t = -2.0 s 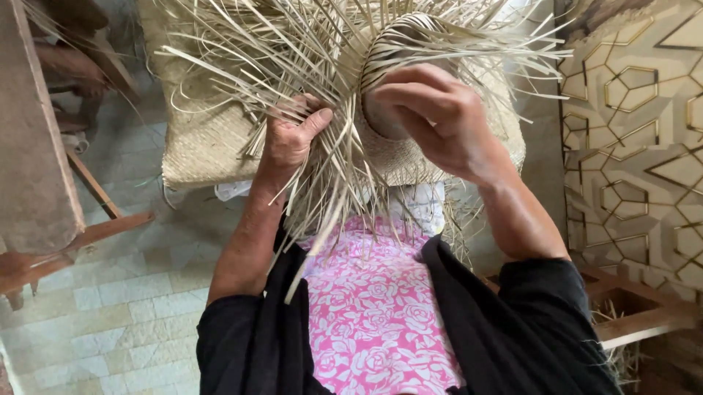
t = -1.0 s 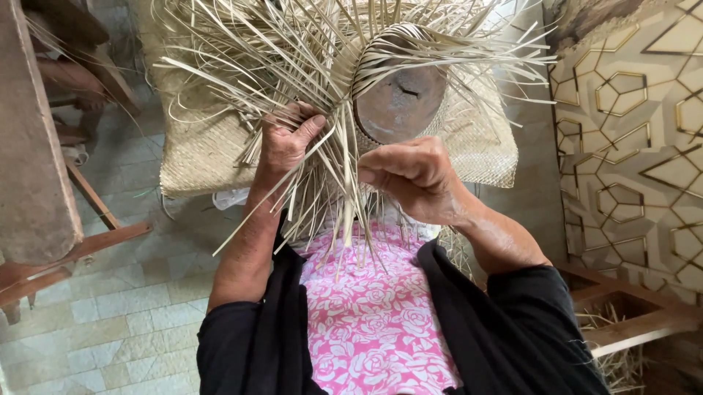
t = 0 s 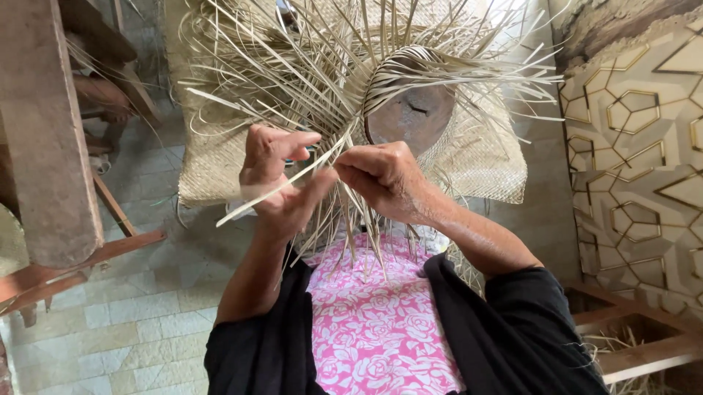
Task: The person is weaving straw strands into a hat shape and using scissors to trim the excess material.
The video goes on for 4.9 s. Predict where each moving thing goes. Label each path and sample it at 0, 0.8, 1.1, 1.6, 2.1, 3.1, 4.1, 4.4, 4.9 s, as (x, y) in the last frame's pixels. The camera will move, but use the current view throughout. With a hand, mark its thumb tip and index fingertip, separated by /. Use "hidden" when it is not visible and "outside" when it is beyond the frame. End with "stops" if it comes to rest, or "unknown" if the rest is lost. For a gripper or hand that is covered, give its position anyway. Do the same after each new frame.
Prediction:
left hand: (338, 180)/(314, 134) (161, 202)/(234, 137) (229, 142)/(226, 143) (336, 138)/(335, 135) (334, 137)/(334, 143) (349, 134)/(344, 127) (302, 124)/(349, 130) (348, 131)/(341, 129) (309, 117)/(347, 118)
right hand: (337, 168)/(337, 180) (401, 173)/(410, 183) (416, 159)/(414, 145) (349, 142)/(338, 144) (323, 130)/(331, 134) (343, 142)/(339, 143) (346, 137)/(341, 132) (319, 108)/(334, 109) (342, 131)/(344, 136)

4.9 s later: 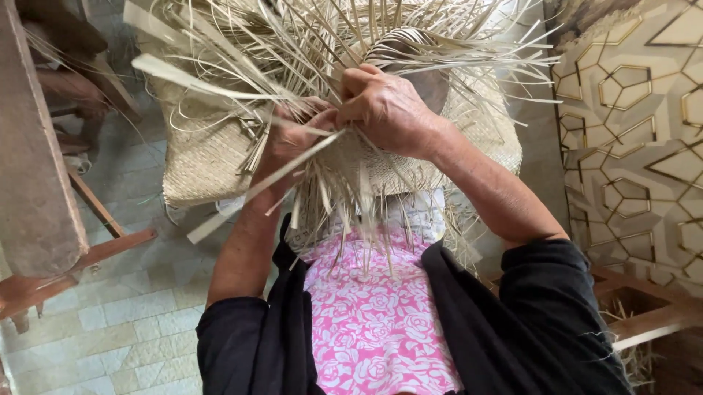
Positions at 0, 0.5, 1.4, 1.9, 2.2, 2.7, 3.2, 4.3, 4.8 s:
left hand: (300, 108)/(340, 108) (342, 118)/(335, 114) (344, 114)/(337, 115) (345, 105)/(344, 113) (354, 112)/(355, 102) (352, 106)/(352, 107) (352, 103)/(339, 112) (360, 109)/(337, 76) (330, 82)/(324, 75)
right hand: (335, 122)/(338, 128) (322, 85)/(339, 96) (329, 84)/(339, 90) (345, 109)/(358, 118) (331, 85)/(351, 90) (341, 77)/(356, 97) (360, 100)/(360, 111) (362, 86)/(351, 85) (307, 216)/(319, 195)

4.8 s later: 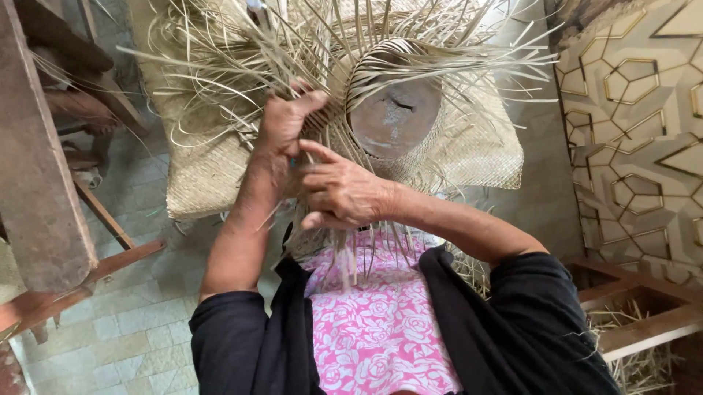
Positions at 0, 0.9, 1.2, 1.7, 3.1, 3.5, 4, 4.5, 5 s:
bundle of loose straw strands: hidden (268, 131) (268, 131) (268, 131) (268, 131) (241, 112) (200, 109) (146, 125) (86, 159)
left hand: (323, 93)/(316, 86) (275, 124)/(278, 119) (327, 127)/(311, 122) (340, 125)/(323, 118) (276, 132)/(266, 125) (258, 130)/(252, 127) (216, 117)/(208, 109) (202, 124)/(178, 103) (204, 149)/(203, 137)
right hand: (302, 229)/(315, 206) (321, 209)/(314, 202) (358, 175)/(344, 175) (405, 93)/(406, 118) (331, 187)/(321, 169) (333, 190)/(325, 169) (330, 197)/(325, 170) (334, 163)/(324, 150) (240, 136)/(216, 114)

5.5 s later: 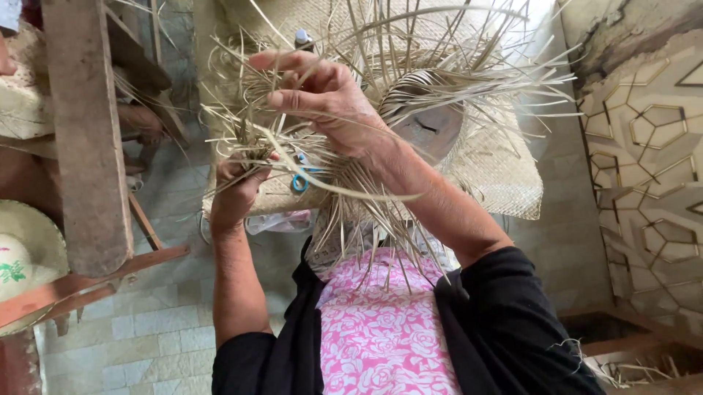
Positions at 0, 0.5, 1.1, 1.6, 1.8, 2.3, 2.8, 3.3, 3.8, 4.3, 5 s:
bundle of loose straw strands: (244, 134) (265, 132) (262, 124) (265, 123) (262, 118) (272, 132) stops
single long straw strand: (269, 93) (353, 78) (413, 69) (463, 85) (536, 116) (299, 271) (272, 230) (335, 198) (385, 196) (333, 182) (384, 174)
left hand: (271, 167)/(276, 158) (268, 166)/(263, 182) (256, 162)/(244, 181) (262, 158)/(263, 156) (265, 154)/(266, 145) (83, 180)/(84, 185) (361, 210)/(364, 204) (301, 192)/(304, 191) (270, 189)/(274, 190) (304, 198)/(306, 201) (322, 196)/(323, 191)
right hand: (270, 103)/(271, 86) (386, 54)/(375, 55) (498, 27)/(478, 34) (584, 45)/(590, 84) outside (400, 245)/(390, 233) (374, 207)/(373, 206) (415, 230)/(419, 244) (548, 221)/(555, 240) (380, 187)/(367, 176) (324, 194)/(332, 197)

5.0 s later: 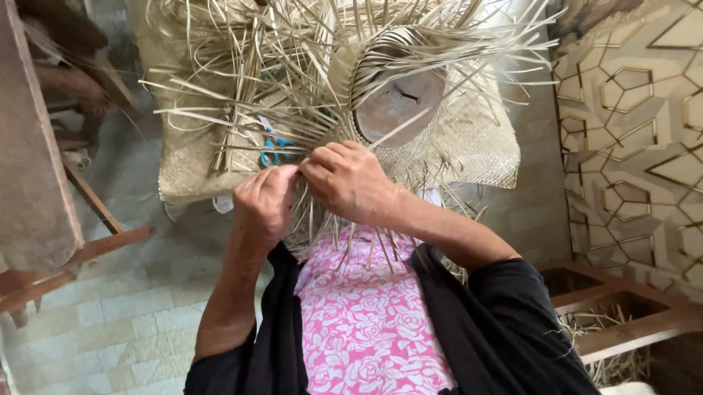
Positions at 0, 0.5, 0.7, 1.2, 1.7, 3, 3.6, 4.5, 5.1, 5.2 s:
partly woven straw hat: (375, 94) (375, 94) (375, 94) (375, 94) (375, 94) (376, 98) (376, 97) (377, 92) (378, 80) (376, 86)
single long straw strand: (368, 148) (320, 165) (342, 152) (319, 168) (339, 152) (393, 178) (388, 168) hidden hidden hidden
left hand: (299, 174)/(300, 168) (282, 193)/(281, 198) (271, 186)/(269, 184) (304, 178)/(304, 169) (223, 170)/(225, 171) (287, 154)/(283, 156) (298, 159)/(290, 163) (310, 149)/(308, 156) stops
right hand: (303, 173)/(311, 176) (360, 110)/(346, 77) (313, 175)/(318, 178) (307, 172)/(313, 188) (377, 163)/(367, 162) (329, 167)/(325, 168) (324, 166)/(331, 173) (325, 136)/(336, 144) (362, 160)/(352, 117) (337, 160)/(328, 144)

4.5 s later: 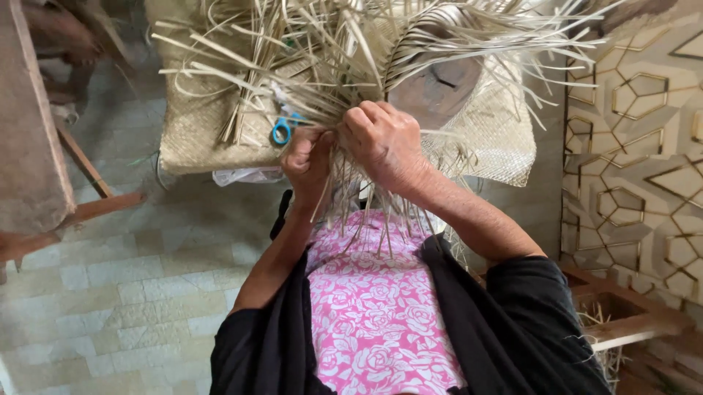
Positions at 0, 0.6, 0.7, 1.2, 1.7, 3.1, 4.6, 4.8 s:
partly woven straw hat: (406, 75) (413, 61) (410, 68) (409, 75) stops
left hand: (330, 130)/(327, 137) (327, 129)/(326, 139) (329, 128)/(328, 140) (319, 142)/(320, 144) (324, 137)/(321, 144) (340, 124)/(339, 127) (339, 122)/(339, 126) (348, 119)/(346, 121)
right hand: (348, 118)/(359, 127) (388, 148)/(381, 100) (361, 145)/(352, 127) (326, 146)/(332, 141) (322, 138)/(328, 137) (346, 146)/(342, 140) (334, 118)/(335, 115) (353, 132)/(348, 131)

